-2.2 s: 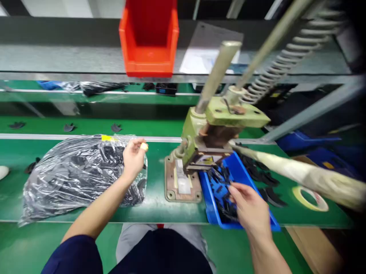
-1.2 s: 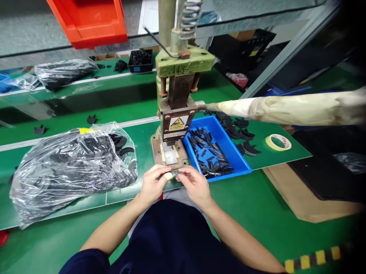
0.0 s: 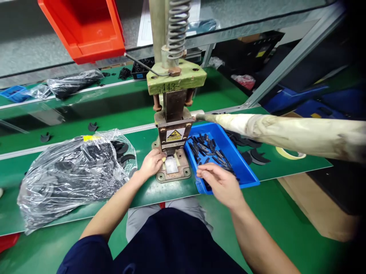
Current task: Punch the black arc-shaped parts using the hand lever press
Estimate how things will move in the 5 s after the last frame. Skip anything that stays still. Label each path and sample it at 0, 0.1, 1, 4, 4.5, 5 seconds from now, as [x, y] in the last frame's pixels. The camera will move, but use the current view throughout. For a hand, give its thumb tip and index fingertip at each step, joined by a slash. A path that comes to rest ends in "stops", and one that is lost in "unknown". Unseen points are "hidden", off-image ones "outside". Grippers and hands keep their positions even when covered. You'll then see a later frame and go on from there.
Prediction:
tape-wrapped press lever: [283, 131] [283, 131] [217, 163] hidden hidden [215, 161]
left hand: [165, 158]/[167, 157] [165, 158]/[167, 157] [161, 162]/[165, 158] [164, 159]/[159, 160] [162, 159]/[162, 156] [161, 157]/[157, 159]
right hand: [202, 172]/[198, 168] [208, 166]/[204, 160] [221, 199]/[221, 204] unknown

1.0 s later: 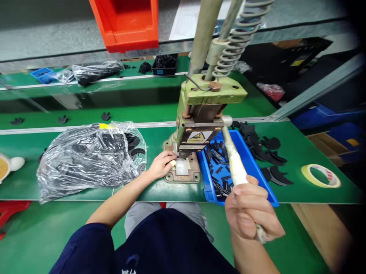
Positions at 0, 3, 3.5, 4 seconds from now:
left hand: [173, 161]/[177, 158] [175, 158]/[171, 158] [173, 158]/[173, 155] [173, 155]/[168, 157]

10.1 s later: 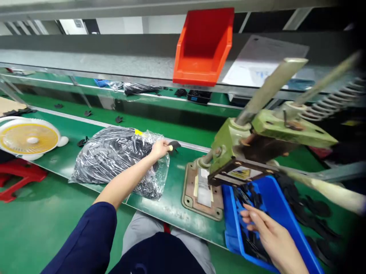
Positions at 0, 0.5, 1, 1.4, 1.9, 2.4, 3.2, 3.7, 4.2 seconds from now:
tape-wrapped press lever: [323, 189] [323, 189] [323, 189] [323, 189] [323, 189] [323, 189] [323, 189] [323, 189] [301, 227]
black arc-shaped part: [174, 145] [172, 141] [169, 136] [166, 131] stops
narrow black plastic strip: hidden hidden [246, 202] [213, 215] [209, 227] [208, 226] [200, 180] [206, 182] [206, 184]

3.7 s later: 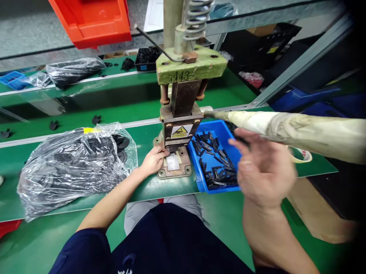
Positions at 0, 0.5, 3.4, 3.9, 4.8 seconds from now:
tape-wrapped press lever: [292, 129] [228, 156] [221, 157] stops
right hand: [239, 165]/[258, 137] [232, 203]/[228, 198] [224, 198]/[223, 198] [219, 197]/[221, 198] [219, 194]/[223, 199]

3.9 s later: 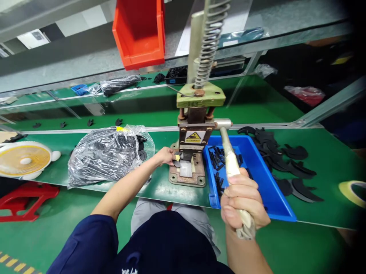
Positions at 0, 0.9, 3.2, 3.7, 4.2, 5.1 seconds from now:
tape-wrapped press lever: [233, 167] [232, 169] hidden hidden [244, 169] [300, 139]
black arc-shaped part: [177, 161] [178, 160] hidden [181, 162] [179, 162] [172, 171]
left hand: [179, 158]/[176, 158] [155, 161]/[156, 158] unknown

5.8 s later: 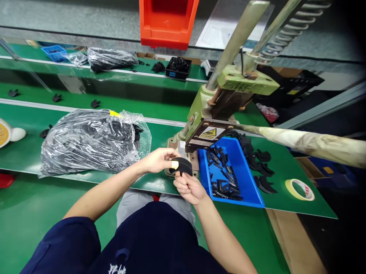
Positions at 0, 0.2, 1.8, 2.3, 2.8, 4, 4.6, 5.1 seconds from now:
black arc-shaped part: [182, 165] [181, 163] [129, 106] [134, 102] stops
narrow black plastic strip: hidden hidden hidden [214, 166] [195, 174] [188, 174] [181, 150] [183, 151]
left hand: [179, 165]/[181, 162] [171, 162]/[175, 163] [133, 106]/[130, 105] [178, 157]/[182, 153] [190, 176]/[192, 175] [182, 176]/[185, 177] [177, 152]/[180, 153] [176, 154]/[183, 154]
right hand: [179, 173]/[175, 176] [184, 171]/[178, 171] [217, 166]/[214, 164] [214, 164]/[215, 165] [196, 174]/[195, 170] [188, 176]/[185, 174] [211, 175]/[207, 173] unknown

